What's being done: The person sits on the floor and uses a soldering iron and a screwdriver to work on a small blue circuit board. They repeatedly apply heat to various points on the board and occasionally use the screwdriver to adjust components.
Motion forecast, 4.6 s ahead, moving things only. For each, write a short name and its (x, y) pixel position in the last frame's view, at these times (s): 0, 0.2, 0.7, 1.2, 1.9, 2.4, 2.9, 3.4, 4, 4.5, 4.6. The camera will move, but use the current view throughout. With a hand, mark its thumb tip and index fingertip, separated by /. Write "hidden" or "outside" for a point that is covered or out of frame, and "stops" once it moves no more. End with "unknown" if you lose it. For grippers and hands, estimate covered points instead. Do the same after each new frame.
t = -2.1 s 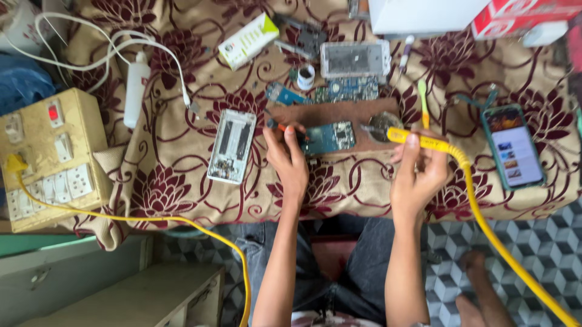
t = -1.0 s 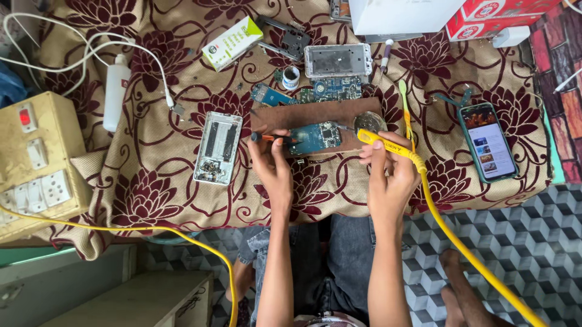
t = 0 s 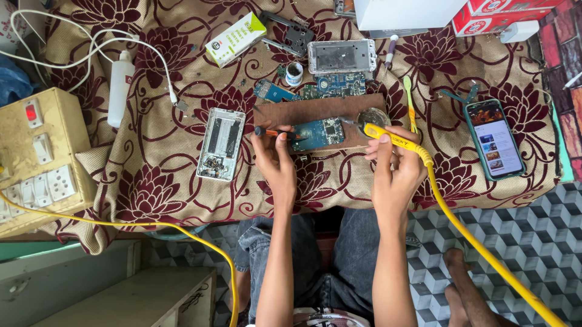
yellow soldering iron: (386, 136) (379, 137) (385, 136) (388, 135) (385, 135) (372, 136) (369, 137) (368, 136) (365, 137) (361, 142) (360, 142)
right hand: (385, 138)/(385, 129) (378, 139)/(379, 130) (386, 137)/(386, 129) (387, 135)/(387, 129) (385, 135)/(385, 128) (373, 138)/(373, 128) (370, 139)/(371, 130) (371, 138)/(370, 129) (367, 139)/(367, 130) (359, 144)/(361, 135) (359, 145)/(361, 135)

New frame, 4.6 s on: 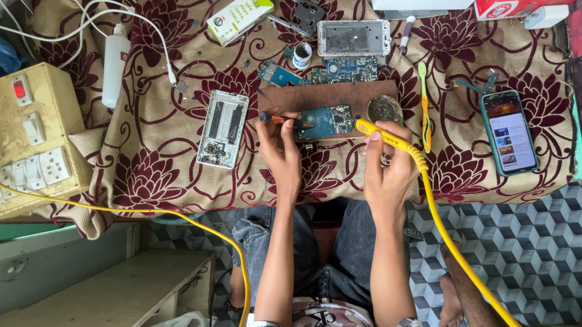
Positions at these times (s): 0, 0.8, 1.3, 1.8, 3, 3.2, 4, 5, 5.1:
yellow soldering iron: (376, 133) (377, 134) (378, 135) (448, 134) (490, 138) (494, 140) (493, 130) (425, 135) (422, 135)
small orange and black screwdriver: (278, 119) (278, 119) (277, 121) (307, 115) (317, 91) (349, 80) hidden (308, 114) (314, 114)
plain blue circuit board with chips at one end: (326, 122) (325, 124) (324, 125) (329, 124) (264, 71) stops
dark teal circuit board covered in components: (351, 69) (351, 69) (351, 69) (351, 69) (351, 69) (351, 69) (369, 65) (331, 124) (333, 124)
left hand: (287, 121)/(278, 108) (285, 120)/(278, 108) (285, 122)/(277, 112) (332, 130)/(309, 118) (309, 87)/(314, 77) (335, 79)/(343, 66) (360, 63)/(348, 41) (313, 121)/(312, 116) (317, 120)/(323, 114)
right hand: (375, 136)/(378, 125) (375, 136)/(377, 127) (378, 137)/(382, 129) (460, 137)/(459, 132) (506, 145)/(507, 139) (511, 148)/(511, 142) (510, 137)/(510, 131) (431, 136)/(430, 133) (427, 135)/(427, 132)

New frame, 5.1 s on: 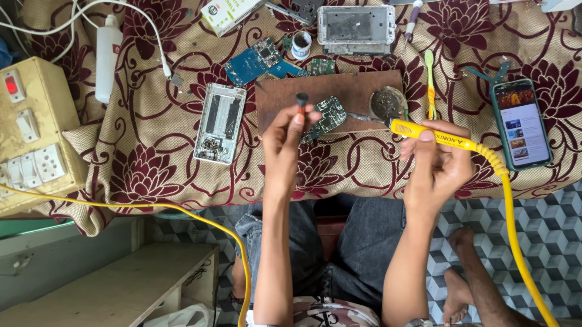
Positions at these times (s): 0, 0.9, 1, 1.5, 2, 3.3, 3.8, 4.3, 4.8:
yellow soldering iron: (420, 132) (397, 127) (391, 127) (382, 127) (378, 128) (370, 133) (369, 136) (372, 136) (372, 144)
small orange and black screwdriver: (301, 108) (275, 114) (275, 114) (273, 115) (274, 115) (271, 115) (272, 116) (272, 116) (274, 120)
left hand: (304, 115)/(311, 107) (279, 112)/(280, 110) (279, 112)/(280, 110) (280, 114)/(278, 111) (280, 114)/(279, 111) (277, 113)/(277, 112) (278, 114)/(277, 111) (278, 115)/(277, 112) (280, 117)/(278, 116)
right hand: (426, 132)/(426, 129) (402, 125)/(402, 119) (396, 126)/(395, 118) (387, 127)/(385, 119) (384, 129)/(382, 121) (372, 133)/(374, 126) (371, 135)/(373, 128) (375, 136)/(376, 128) (374, 142)/(377, 136)

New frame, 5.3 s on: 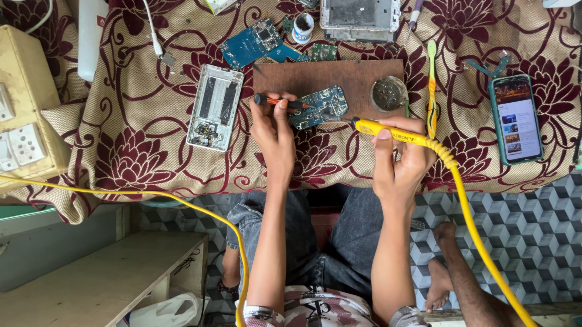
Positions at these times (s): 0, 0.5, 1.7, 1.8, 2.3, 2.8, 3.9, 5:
yellow soldering iron: (380, 130) (383, 134) (385, 135) (389, 135) (385, 136) (382, 136) (385, 135) (411, 130)
right hand: (382, 127)/(383, 124) (385, 131)/(388, 125) (388, 132)/(389, 126) (391, 131)/(391, 129) (387, 133)/(390, 127) (384, 133)/(387, 126) (389, 131)/(390, 126) (419, 126)/(417, 121)

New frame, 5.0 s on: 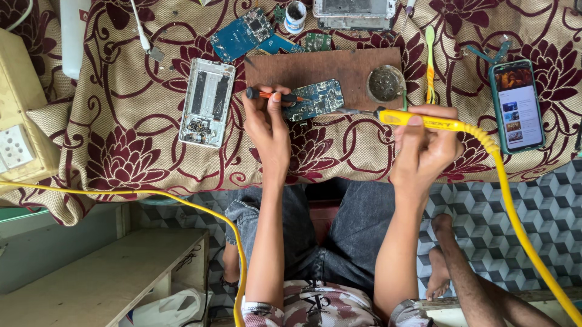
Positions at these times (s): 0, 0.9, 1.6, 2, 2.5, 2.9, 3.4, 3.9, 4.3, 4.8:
yellow soldering iron: (407, 119) (398, 116) (398, 122) (400, 126) (399, 117) (395, 119) (400, 118) (396, 119) (400, 119) (410, 122)
right hand: (416, 114)/(414, 109) (402, 112)/(403, 105) (401, 118)/(401, 111) (403, 120)/(405, 113) (400, 115)/(401, 107) (397, 117)/(397, 108) (401, 117)/(403, 108) (398, 116)/(399, 108) (402, 116)/(403, 108) (413, 117)/(413, 113)

